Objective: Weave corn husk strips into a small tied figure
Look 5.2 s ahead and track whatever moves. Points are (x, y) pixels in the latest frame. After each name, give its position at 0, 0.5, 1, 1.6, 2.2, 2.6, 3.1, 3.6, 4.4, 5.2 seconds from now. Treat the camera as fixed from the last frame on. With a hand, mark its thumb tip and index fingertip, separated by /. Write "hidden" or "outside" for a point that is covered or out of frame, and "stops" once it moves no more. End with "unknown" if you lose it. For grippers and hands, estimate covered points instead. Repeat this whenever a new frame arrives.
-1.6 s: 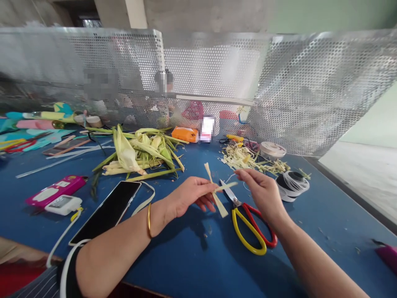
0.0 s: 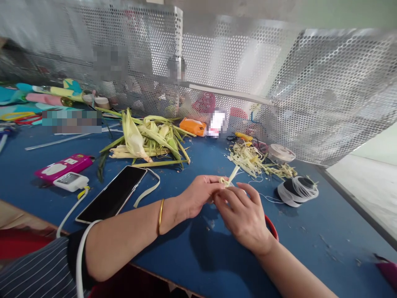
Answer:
woven corn husk strip figure: (226, 182) (229, 185) (220, 176) (225, 186) (225, 186) (225, 179) (223, 180) (223, 186) (222, 181) (226, 187)
left hand: (231, 187)/(233, 184) (232, 185)/(234, 184) (222, 177)/(222, 176) (229, 189)/(229, 191) (230, 194)/(231, 193) (226, 181)/(226, 183) (227, 183)/(228, 182) (227, 186)/(222, 181) (221, 183)/(217, 177) (228, 187)/(223, 184)
right hand: (224, 198)/(214, 198) (232, 185)/(234, 193) (227, 187)/(232, 183) (234, 185)/(232, 183) (228, 183)/(231, 184) (231, 183)/(232, 185) (227, 189)/(227, 186) (229, 183)/(229, 189) (226, 188)/(228, 179) (231, 181)/(227, 183)

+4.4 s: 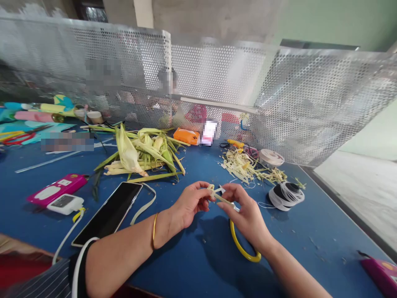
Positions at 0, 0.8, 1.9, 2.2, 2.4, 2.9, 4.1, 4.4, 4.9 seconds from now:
woven corn husk strip figure: (215, 193) (220, 199) (219, 204) (220, 205) (220, 205) (218, 205) (222, 217) (225, 213) (225, 221)
left hand: (215, 195)/(211, 189) (222, 198)/(217, 195) (222, 202)/(216, 198) (223, 204)/(217, 200) (224, 205)/(218, 201) (222, 205)/(218, 198) (226, 222)/(217, 225) (231, 219)/(225, 222) (235, 218)/(225, 226)
right hand: (220, 200)/(221, 190) (223, 193)/(220, 195) (223, 201)/(224, 208) (225, 203)/(226, 209) (225, 203)/(227, 210) (221, 199)/(226, 201) (221, 198)/(225, 205) (220, 194)/(225, 203) (219, 196)/(222, 203)

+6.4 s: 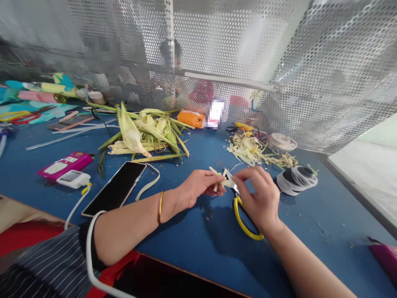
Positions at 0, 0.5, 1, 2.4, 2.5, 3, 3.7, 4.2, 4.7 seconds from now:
woven corn husk strip figure: (222, 180) (224, 175) (222, 174) (219, 174) (219, 174) (221, 175) (222, 185) (225, 191) (227, 198)
left hand: (230, 177)/(224, 185) (229, 181)/(226, 182) (228, 179)/(227, 180) (231, 182)/(225, 181) (232, 180)/(225, 183) (227, 174)/(223, 178) (233, 185)/(224, 190) (233, 195)/(227, 197) (236, 197)/(229, 205)
right hand: (234, 177)/(233, 179) (221, 190)/(217, 191) (221, 191)/(217, 198) (227, 182)/(228, 192) (226, 182)/(228, 193) (224, 182)/(231, 198) (227, 177)/(229, 183) (226, 178)/(225, 182) (230, 178)/(229, 185)

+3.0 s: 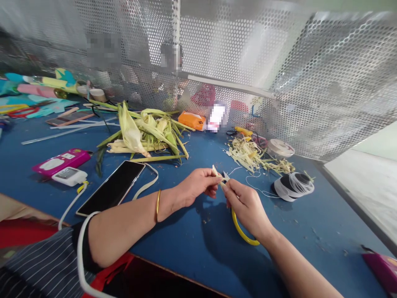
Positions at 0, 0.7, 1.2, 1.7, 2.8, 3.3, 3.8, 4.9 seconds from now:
woven corn husk strip figure: (221, 178) (221, 189) (223, 195) (226, 202) (221, 175) (218, 173) (219, 175) (222, 184)
left hand: (226, 178)/(222, 182) (232, 189)/(223, 194) (232, 199)/(226, 201) (235, 201)/(227, 209) (229, 179)/(228, 178) (221, 175)/(224, 173) (227, 180)/(224, 184) (231, 183)/(224, 190)
right hand: (223, 185)/(229, 202) (227, 181)/(228, 187) (226, 181)/(224, 186) (229, 181)/(228, 189) (220, 186)/(221, 200) (227, 183)/(227, 189) (229, 186)/(225, 193) (228, 178)/(228, 185)

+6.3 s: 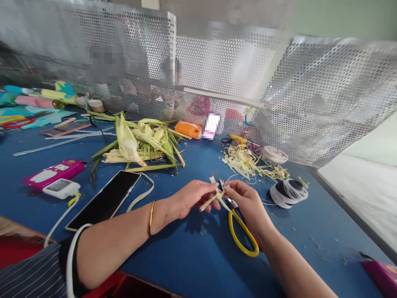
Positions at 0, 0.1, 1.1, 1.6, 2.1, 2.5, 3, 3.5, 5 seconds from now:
woven corn husk strip figure: (218, 195) (218, 198) (214, 190) (214, 191) (217, 195) (215, 189) (215, 189) (223, 205) (222, 207)
left hand: (223, 184)/(221, 200) (227, 193)/(222, 205) (221, 190)/(220, 191) (223, 185)/(220, 195) unknown
right hand: (224, 185)/(224, 188) (223, 186)/(225, 192) (222, 189)/(223, 199) (222, 188)/(221, 191) (230, 196)/(222, 197) (227, 186)/(223, 186) (223, 189)/(224, 196) (221, 194)/(221, 194) (222, 189)/(227, 194)

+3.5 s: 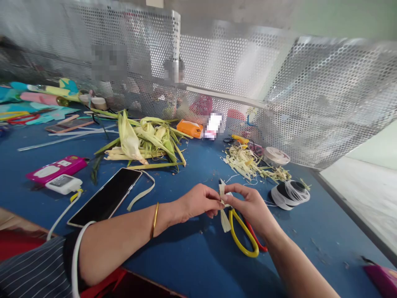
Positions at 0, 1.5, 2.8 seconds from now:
woven corn husk strip figure: (223, 204) (222, 207) (216, 183)
left hand: (227, 206)/(224, 210) (231, 207)/(225, 209) (216, 186)/(216, 184)
right hand: (222, 193)/(222, 194) (223, 188)/(228, 194) (223, 190)/(223, 183)

